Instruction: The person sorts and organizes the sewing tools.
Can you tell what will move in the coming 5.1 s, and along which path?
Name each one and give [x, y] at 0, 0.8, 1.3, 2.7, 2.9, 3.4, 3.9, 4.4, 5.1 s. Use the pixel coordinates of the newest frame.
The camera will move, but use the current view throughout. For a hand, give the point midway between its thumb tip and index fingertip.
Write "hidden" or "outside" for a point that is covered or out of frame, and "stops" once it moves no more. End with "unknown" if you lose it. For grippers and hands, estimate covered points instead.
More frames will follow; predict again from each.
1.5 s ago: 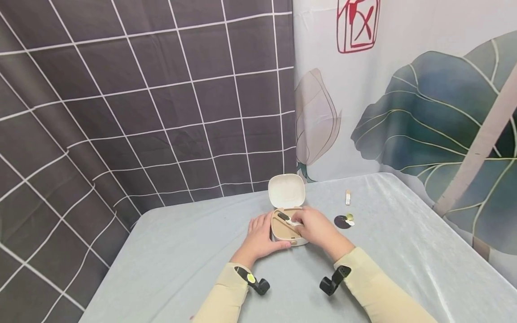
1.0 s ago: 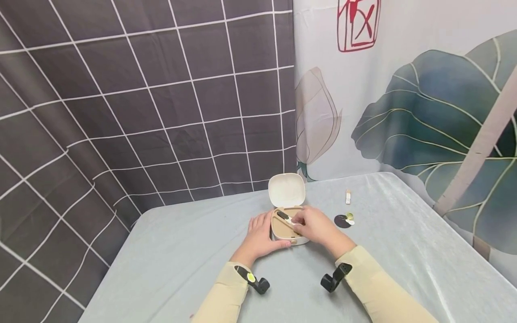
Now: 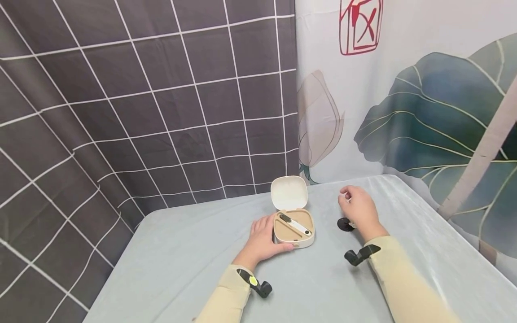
small white needle tube: [351, 199] [350, 198] [350, 197] [302, 204] [298, 207] [287, 218] [284, 225] stops
right hand: [346, 195] [357, 205] [357, 206] [311, 210] [306, 213] [294, 224] [291, 230] [289, 231] [285, 225]

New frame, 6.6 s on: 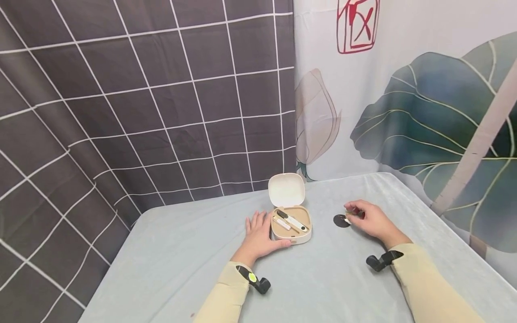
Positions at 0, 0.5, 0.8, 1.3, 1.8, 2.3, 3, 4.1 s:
gold thimble ring: [348, 214] [348, 216] [348, 214] [332, 205] [311, 209] [298, 219] [292, 229] [293, 232]
right hand: [351, 213] [352, 217] [352, 216] [336, 207] [314, 212] [302, 223] [297, 233] [302, 222]

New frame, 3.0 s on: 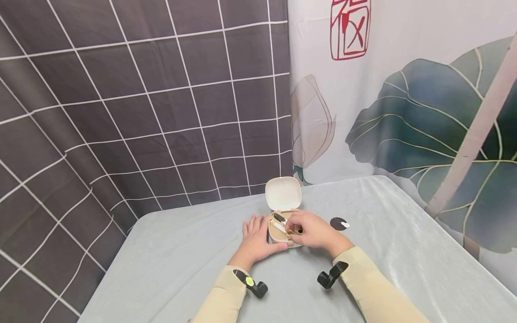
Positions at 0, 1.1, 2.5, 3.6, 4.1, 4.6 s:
small white needle threader: [345, 224] [345, 224] [343, 223] [330, 216] [316, 216] [302, 223]
right hand: [294, 236] [299, 225] [350, 223] [335, 220] [321, 220] [305, 222]

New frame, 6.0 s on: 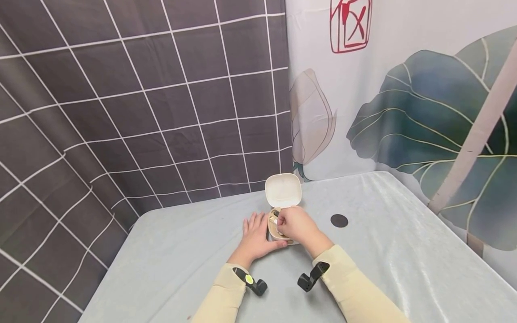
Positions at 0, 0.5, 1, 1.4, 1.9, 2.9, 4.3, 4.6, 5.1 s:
black round disc: [339, 221] [339, 221] [339, 221] [339, 221] [339, 220] [338, 220] [296, 213] stops
right hand: [284, 230] [284, 230] [283, 230] [292, 220] [318, 209] [340, 224] [297, 216] stops

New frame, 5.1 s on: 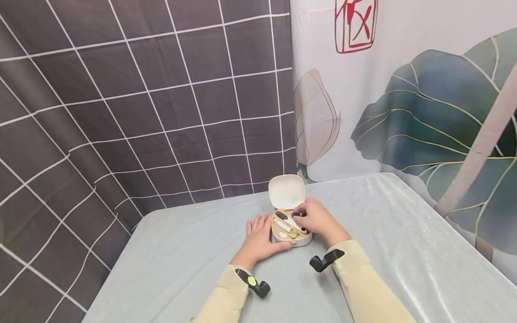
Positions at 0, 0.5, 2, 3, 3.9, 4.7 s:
white sewing case's hinged lid: [287, 191] [287, 191] [287, 191] [286, 194] [287, 199] [286, 215]
right hand: [298, 218] [299, 217] [313, 181] [308, 188] [303, 197] [301, 214]

